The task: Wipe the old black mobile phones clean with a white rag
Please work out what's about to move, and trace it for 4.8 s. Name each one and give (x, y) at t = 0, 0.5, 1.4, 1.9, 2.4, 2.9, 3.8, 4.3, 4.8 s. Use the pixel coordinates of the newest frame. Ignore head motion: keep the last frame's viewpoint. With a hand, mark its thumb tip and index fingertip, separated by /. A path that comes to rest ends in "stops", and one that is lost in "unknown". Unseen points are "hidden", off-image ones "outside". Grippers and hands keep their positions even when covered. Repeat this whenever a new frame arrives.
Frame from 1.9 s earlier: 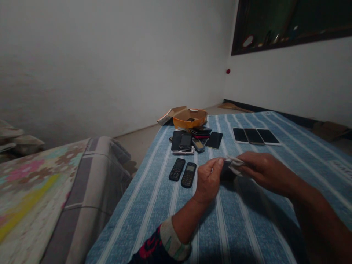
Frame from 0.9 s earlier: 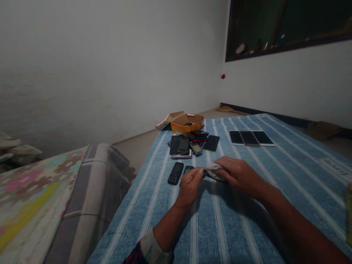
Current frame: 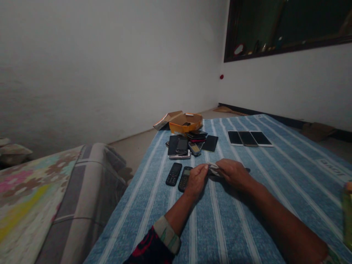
white rag: (215, 170) (214, 169) (227, 168) (217, 169) (229, 168) (220, 167) (217, 169) (232, 168) (213, 169)
right hand: (217, 169)/(217, 172) (218, 168)/(218, 171) (227, 165)/(231, 172) (217, 167)/(219, 170) (229, 166)/(230, 171) (221, 166)/(222, 170) (218, 167)/(220, 169) (234, 166)/(236, 171) (215, 168)/(216, 170)

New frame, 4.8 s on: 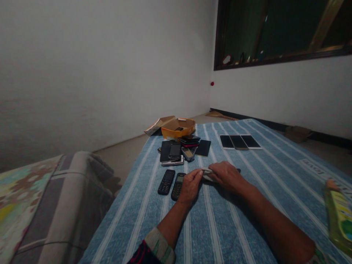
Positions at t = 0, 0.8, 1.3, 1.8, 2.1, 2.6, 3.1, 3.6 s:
black smartphone: (212, 177) (216, 171) (213, 170) (214, 169) stops
white rag: (208, 175) (227, 167) (216, 167) (213, 167) (214, 166) (222, 166) (223, 166) (214, 166)
left hand: (204, 171)/(208, 173) (204, 166)/(207, 167) (205, 164)/(208, 166) unknown
right hand: (209, 174)/(211, 176) (229, 166)/(229, 171) (217, 166)/(218, 166) (214, 165)/(212, 166) (216, 165)/(214, 166) (223, 163)/(221, 165) (225, 164)/(223, 165) (216, 163)/(216, 165)

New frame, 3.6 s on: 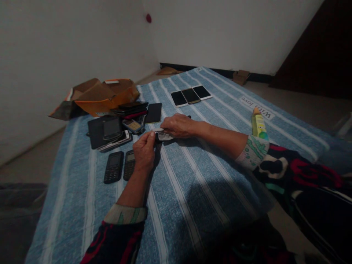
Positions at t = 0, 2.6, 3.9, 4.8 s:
white rag: (164, 135) (182, 115) (185, 122) (159, 124)
right hand: (166, 131)/(167, 132) (179, 114)/(179, 114) (182, 119)/(181, 120) (158, 121)/(155, 124)

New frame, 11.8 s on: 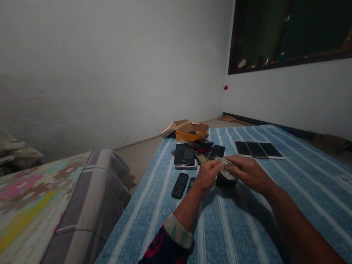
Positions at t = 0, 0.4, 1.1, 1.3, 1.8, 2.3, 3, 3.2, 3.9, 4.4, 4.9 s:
black smartphone: (225, 180) (226, 180) (226, 179) (226, 179) (226, 178) (226, 176) (226, 172) (226, 171) (224, 168) (223, 167) (230, 168)
white rag: (226, 169) (226, 168) (229, 167) (229, 167) (227, 164) (231, 165) (235, 160) (235, 159) (231, 165) (230, 170) (233, 174)
left hand: (225, 163)/(227, 171) (225, 163)/(224, 164) (226, 163)/(228, 160) (226, 163)/(227, 158) (225, 162)/(224, 160) (224, 161)/(225, 160) (223, 158)/(225, 158) (223, 157)/(225, 157) (218, 155)/(221, 156) (218, 155)/(221, 159) (223, 159)/(227, 163)
right hand: (226, 166)/(220, 166) (225, 166)/(219, 163) (227, 166)/(220, 157) (230, 167)/(221, 157) (228, 165)/(222, 163) (233, 165)/(225, 163) (237, 161)/(230, 157) (236, 161)/(229, 156) (231, 164)/(226, 162) (230, 170)/(226, 168) (231, 174)/(228, 172)

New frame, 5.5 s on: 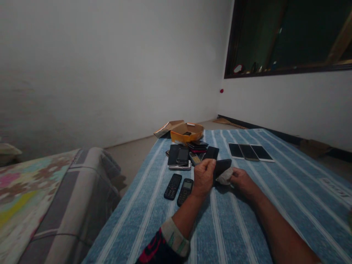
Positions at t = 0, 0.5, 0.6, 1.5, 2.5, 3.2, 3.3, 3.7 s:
black smartphone: (221, 169) (223, 170) (225, 170) (223, 174) (221, 183) (228, 185) stops
white rag: (225, 177) (227, 178) (228, 179) (233, 183) (233, 182) (215, 179) (214, 178) (216, 176)
left hand: (215, 161)/(218, 166) (216, 162)/(220, 167) (217, 162)/(221, 168) (214, 165)/(218, 173) (208, 177)/(211, 187) stops
right hand: (223, 177)/(220, 175) (225, 179)/(221, 175) (225, 179)/(221, 175) (230, 182)/(227, 177) (233, 181)/(231, 184) (218, 181)/(216, 181) (219, 180)/(217, 181) (221, 177)/(215, 167)

